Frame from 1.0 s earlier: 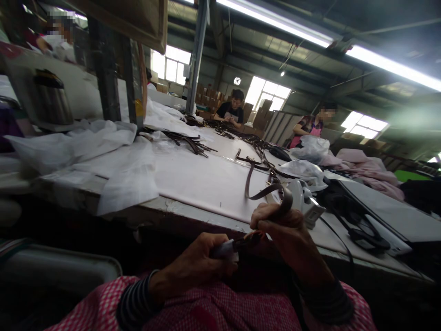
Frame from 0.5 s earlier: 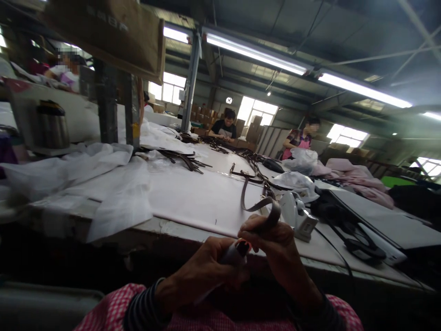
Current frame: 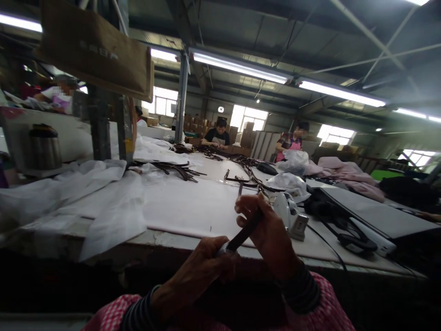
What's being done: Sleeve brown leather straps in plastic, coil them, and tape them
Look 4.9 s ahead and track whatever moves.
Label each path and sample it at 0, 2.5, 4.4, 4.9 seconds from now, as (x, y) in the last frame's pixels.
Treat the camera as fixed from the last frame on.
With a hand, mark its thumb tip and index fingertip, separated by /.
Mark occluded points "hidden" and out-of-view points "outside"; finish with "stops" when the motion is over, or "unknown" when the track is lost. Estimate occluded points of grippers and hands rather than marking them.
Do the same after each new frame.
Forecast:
brown leather strap with metal clasps: (248, 227) (268, 125) outside (245, 60)
translucent plastic sleeve: (224, 250) hidden (209, 143) (208, 151)
right hand: (259, 196)/(240, 205) (292, 86)/(245, 108) outside (271, 20)/(263, 34)

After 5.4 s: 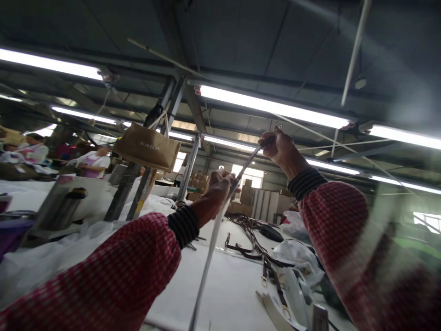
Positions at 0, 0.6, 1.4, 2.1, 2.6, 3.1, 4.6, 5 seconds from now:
brown leather strap with metal clasps: (247, 164) (236, 211) (244, 269) (229, 306) (209, 307) outside (222, 317) (212, 286)
translucent plastic sleeve: (216, 230) (230, 251) (265, 310) (243, 321) (211, 295) outside (227, 321) (213, 286)
left hand: (236, 175)/(234, 177) (253, 169)/(248, 168) (240, 267)/(238, 275) (222, 312)/outside (220, 275)/(224, 273) unknown
right hand: (276, 124)/(267, 135) (247, 154)/(234, 161) (239, 259)/(249, 276) (244, 282)/(234, 286) outside outside (230, 306)/(224, 320) outside

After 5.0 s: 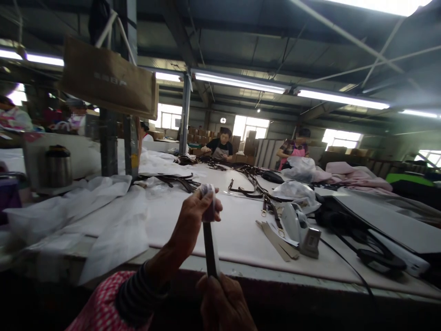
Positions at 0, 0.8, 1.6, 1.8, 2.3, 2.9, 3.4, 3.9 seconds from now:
brown leather strap with metal clasps: (208, 225) (220, 224) (218, 222) (220, 231) (228, 236) (223, 240) (226, 241) (215, 228)
translucent plastic sleeve: (209, 225) (220, 224) (217, 219) (219, 230) (228, 236) (222, 237) (226, 241) (215, 228)
left hand: (215, 193)/(219, 198) (217, 194)/(229, 208) (227, 236)/(215, 232) (228, 241)/(216, 242) (228, 247)/(225, 246) (230, 258)/(228, 251) (220, 249)/(228, 245) (210, 238)/(221, 232)
right hand: (213, 278)/(200, 289) (217, 253)/(211, 248) (238, 228)/(239, 242) (235, 237)/(233, 233) (234, 241)/(228, 233) (233, 247)/(230, 247) (233, 246)/(231, 247) (222, 236)/(218, 234)

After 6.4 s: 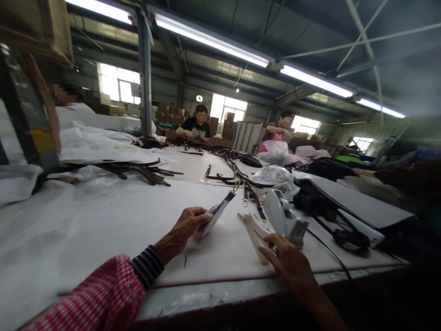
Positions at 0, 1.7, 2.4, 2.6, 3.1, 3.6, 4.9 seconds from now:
brown leather strap with metal clasps: (212, 217) (203, 215) (206, 214) (207, 213) (209, 214) (214, 216) (210, 229)
translucent plastic sleeve: (209, 222) (201, 217) (204, 216) (205, 214) (207, 216) (212, 217) (210, 229)
tan paper strip: (258, 241) (245, 230) (233, 231) (227, 236) (226, 238) (228, 234) (217, 232)
left hand: (213, 215)/(211, 220) (202, 210)/(202, 214) (205, 211)/(207, 213) (205, 212)/(207, 213) (206, 217)/(209, 218) (209, 221)/(209, 221) (210, 240)/(207, 240)
right hand: (262, 249)/(264, 250) (252, 240)/(250, 236) (227, 229)/(231, 234) (219, 230)/(226, 234) (216, 228)/(224, 233) (212, 218)/(214, 223) (220, 230)/(216, 229)

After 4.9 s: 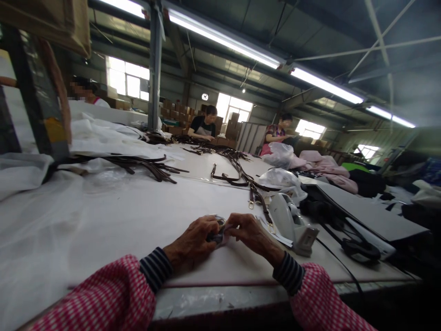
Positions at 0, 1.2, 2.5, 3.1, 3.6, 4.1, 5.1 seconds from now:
brown leather strap with metal clasps: (218, 231) (218, 228) (217, 229) (222, 234) (224, 232) (224, 232) (207, 212)
translucent plastic sleeve: (218, 231) (218, 228) (217, 229) (222, 234) (223, 232) (223, 232) (205, 215)
left hand: (219, 242)/(215, 241) (222, 241)/(223, 243) (222, 240)/(221, 244) (225, 245)/(219, 246) (224, 243)/(221, 245) (222, 243)/(220, 242) (208, 209)/(203, 217)
right hand: (229, 232)/(225, 231) (220, 233)/(220, 231) (226, 242)/(210, 239) (238, 258)/(228, 240) (323, 228)/(321, 233) (313, 222)/(315, 224) (307, 242)/(312, 251)

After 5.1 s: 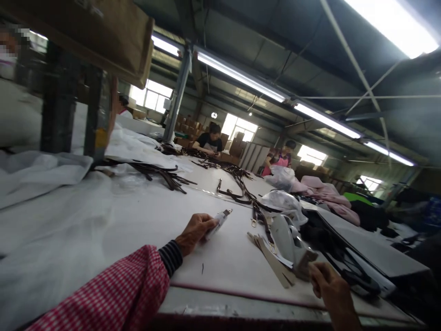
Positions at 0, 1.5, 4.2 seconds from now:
left hand: (220, 220)/(214, 228) (218, 218)/(217, 227) (117, 215)/(123, 210)
right hand: (307, 261)/(311, 272) (224, 220)/(225, 230) (226, 239)/(222, 236)

